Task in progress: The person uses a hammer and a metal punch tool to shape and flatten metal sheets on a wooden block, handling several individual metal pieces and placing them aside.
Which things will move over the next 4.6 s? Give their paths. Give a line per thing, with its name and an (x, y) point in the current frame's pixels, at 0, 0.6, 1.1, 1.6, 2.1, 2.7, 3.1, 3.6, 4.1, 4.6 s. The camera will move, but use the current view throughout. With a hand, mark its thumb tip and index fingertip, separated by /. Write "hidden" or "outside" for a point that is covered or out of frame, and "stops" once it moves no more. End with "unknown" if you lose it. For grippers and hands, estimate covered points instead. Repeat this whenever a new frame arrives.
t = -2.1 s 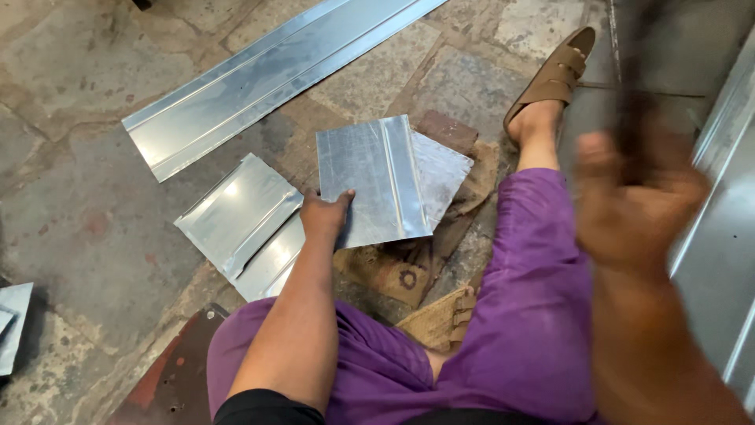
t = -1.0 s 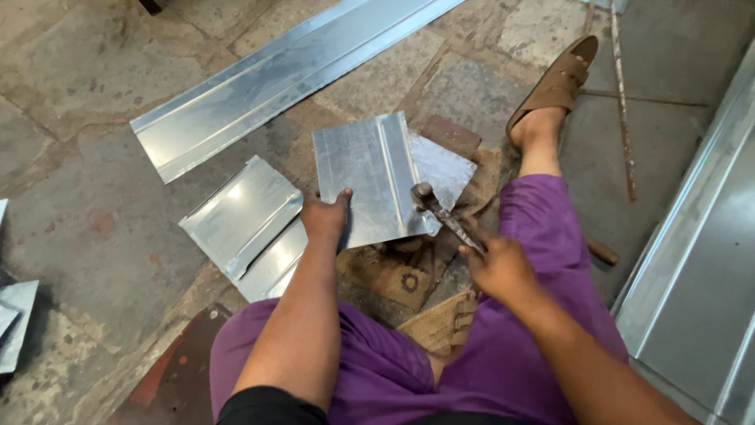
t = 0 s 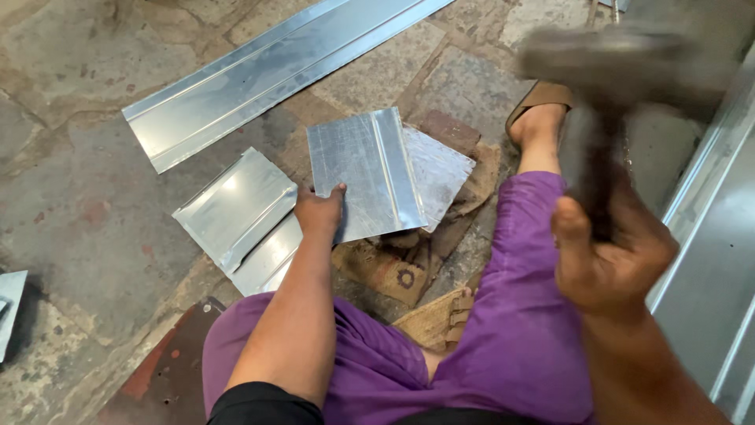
metal hammer: (606, 130) (459, 234) (600, 115) (477, 148) (454, 190) (536, 118) (567, 118) (643, 49) (516, 67) (461, 154)
ridged square metal sheet: (366, 175) (364, 176) (379, 196) (380, 196) (378, 193) (399, 199) stops
left hand: (342, 186)/(314, 190) (341, 186)/(314, 188) (353, 184)/(322, 184) (352, 184)/(323, 186) (352, 184)/(326, 189) (368, 186)/(342, 186) stops
right hand: (554, 216)/(563, 195) (470, 267)/(472, 237) (576, 177)/(575, 160) (479, 182)/(482, 167) (463, 210)/(469, 188) (536, 165)/(544, 158) (539, 156)/(533, 154) (577, 116)/(581, 108) (514, 130)/(530, 128) (471, 184)/(483, 172)

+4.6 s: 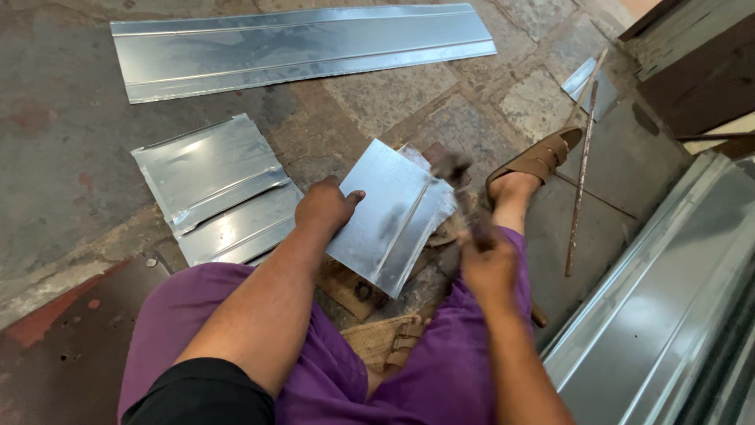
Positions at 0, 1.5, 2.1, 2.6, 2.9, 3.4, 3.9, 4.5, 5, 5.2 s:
metal hammer: (465, 201) (536, 184) (493, 204) (451, 232) (620, 157) (464, 214) (482, 224) (567, 239) (605, 189) (518, 240)
ridged square metal sheet: (383, 217) (392, 215) (397, 210) (392, 208) (393, 202) (387, 200) (387, 198) (381, 196) (375, 192) (374, 189)
left hand: (365, 193)/(337, 188) (359, 189)/(338, 186) (357, 188)/(343, 186) (357, 188)/(341, 187) (350, 185)/(339, 186) (365, 194)/(332, 180) (359, 192)/(328, 184) (352, 191)/(323, 187) (346, 188)/(321, 187) (344, 187)/(318, 185)
right hand: (465, 229)/(477, 222) (524, 227)/(526, 234) (500, 240)/(497, 245) (466, 255)/(466, 255) (586, 227)/(569, 236) (466, 240)/(471, 234) (468, 256)/(469, 248) (512, 253)/(510, 246) (547, 241)/(547, 232) (484, 262)/(485, 252)

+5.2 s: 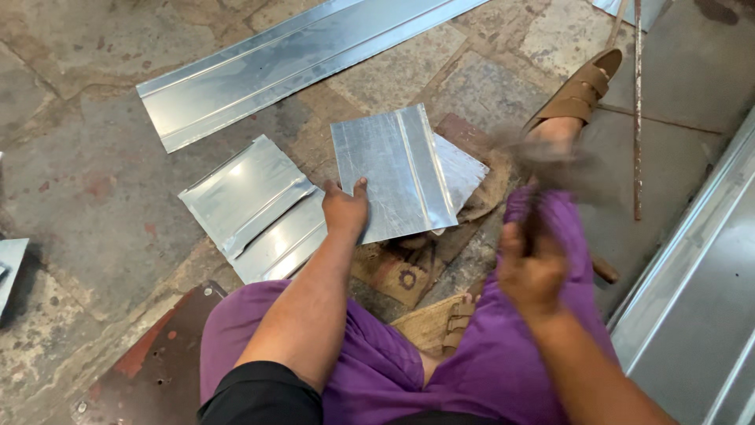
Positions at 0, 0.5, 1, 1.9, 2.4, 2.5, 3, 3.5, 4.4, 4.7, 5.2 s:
metal hammer: (538, 195) (638, 134) (474, 217) (486, 280) (515, 268) (549, 246) (627, 115) (509, 64) (475, 150) (466, 100) (435, 163)
ridged square metal sheet: (393, 174) (388, 170) (386, 170) (423, 127) (398, 201) (398, 203) (395, 200) (396, 197) (395, 194) stops
left hand: (362, 179)/(339, 184) (358, 177)/(337, 182) (357, 176)/(335, 182) (354, 167)/(360, 155) (355, 184)/(341, 188) (365, 184)/(345, 188) (372, 186)/(340, 186) (371, 183)/(341, 186) (368, 179)/(338, 182) (365, 176)/(336, 179) (363, 177)/(332, 180)
right hand: (503, 227)/(505, 216) (573, 207)/(582, 185) (480, 257)/(484, 231) (483, 285)/(484, 301) (503, 283)/(504, 289) (523, 272)/(523, 270) (554, 125)/(553, 126) (485, 104)/(496, 84) (454, 167)/(464, 149) (460, 130)/(473, 114) (437, 178)/(445, 154)

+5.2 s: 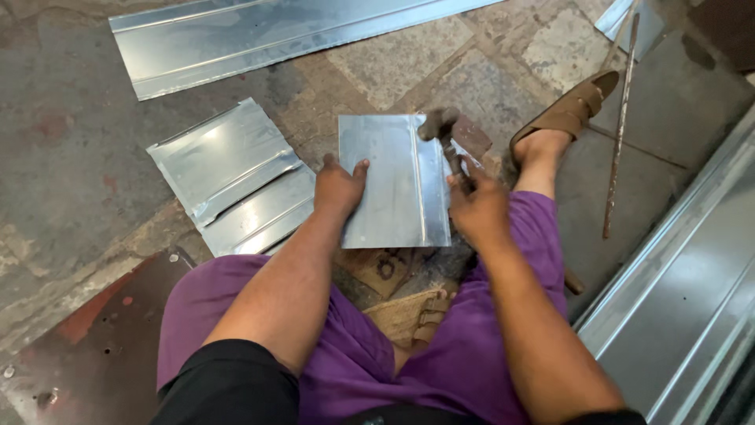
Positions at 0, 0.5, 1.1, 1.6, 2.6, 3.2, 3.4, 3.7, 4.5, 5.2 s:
metal hammer: (452, 157) (532, 162) (613, 156) (642, 105) (440, 190) (456, 199) (487, 167) (559, 185) (466, 250) (449, 247)
ridged square metal sheet: (393, 182) (399, 179) (398, 179) (395, 173) (386, 170) (385, 168) (383, 166) (384, 166) (370, 160) (318, 144)
left hand: (369, 159)/(335, 158) (370, 159)/(337, 159) (369, 159)/(336, 160) (366, 154)/(333, 155) (361, 152)/(327, 155) (357, 153)/(325, 157) (356, 154)/(322, 157) (356, 151)/(324, 157) (340, 145)/(308, 142) (264, 169)/(261, 172)
right hand: (452, 172)/(463, 149) (497, 167)/(503, 154) (554, 174)/(556, 159) (585, 136)/(589, 132) (454, 201)/(465, 179) (459, 209)/(469, 194) (482, 195)/(494, 180) (516, 215)/(519, 197) (466, 266)/(472, 245) (451, 251)/(459, 227)

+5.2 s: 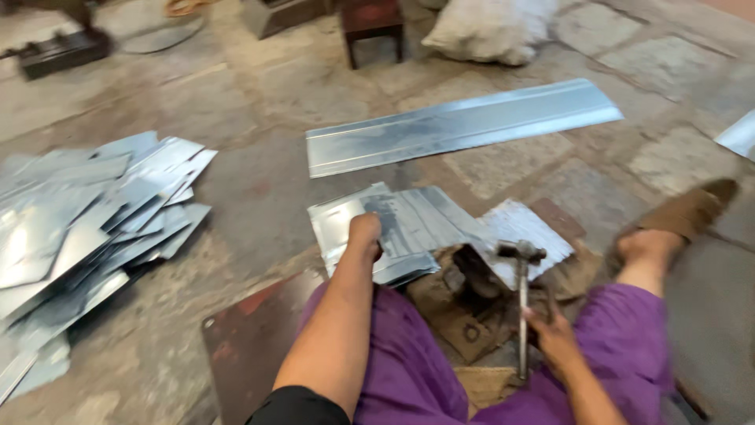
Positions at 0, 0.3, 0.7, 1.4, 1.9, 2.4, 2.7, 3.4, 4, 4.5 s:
metal hammer: (523, 295) (548, 280) (548, 280) (548, 280) (548, 280) (548, 280) (548, 280) (548, 280) (553, 288) (557, 295)
ridged square metal sheet: (434, 221) (387, 185) (79, 194) (62, 221) (62, 221) hidden hidden hidden hidden hidden
ridged square metal sheet with bent edge: (344, 218) (344, 218) (344, 218) (344, 218) (372, 210) (377, 205) (400, 171) (637, 248) (574, 266) (471, 228)
left hand: (387, 213)/(385, 218) (310, 195)/(314, 201) (107, 215)/(126, 216) (349, 211)/(348, 219) (366, 250)/(366, 247) (372, 237)/(374, 236) (380, 197)/(376, 190) (590, 294)/(594, 272) (533, 240)/(518, 238) (449, 222)/(430, 220)
right hand: (530, 308)/(545, 293) (586, 297)/(591, 290) unknown

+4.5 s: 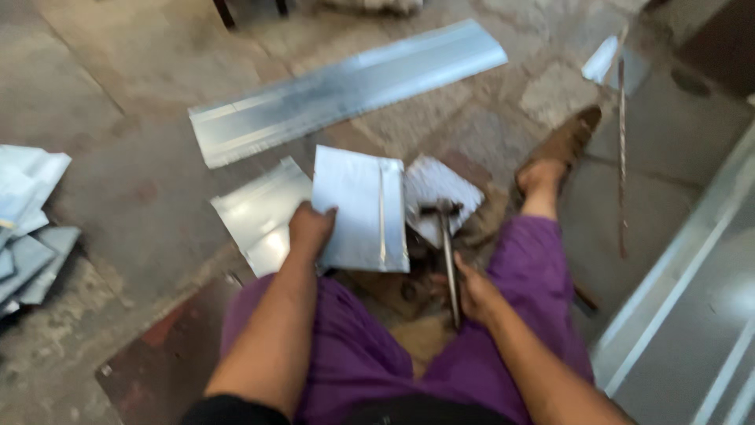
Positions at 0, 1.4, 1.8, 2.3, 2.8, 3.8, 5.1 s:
metal hammer: (449, 254) (571, 122) (470, 192) (525, 183) (580, 155) (439, 221) (496, 210)
ridged square metal sheet with bent edge: (360, 209) (381, 208) (377, 211) (381, 210) (378, 208) (377, 207) (373, 201)
left hand: (337, 208)/(317, 210) (364, 209)/(343, 193) (362, 210)/(340, 189) (361, 212)/(340, 185) (358, 210)/(338, 185) (355, 208)/(332, 188) (351, 208)/(330, 190)
right hand: (459, 258)/(446, 267) (567, 132)/(551, 154) (469, 207)/(476, 210) (501, 204)/(509, 195) (619, 166)/(596, 167) (456, 237)/(457, 228) (474, 235)/(478, 233)

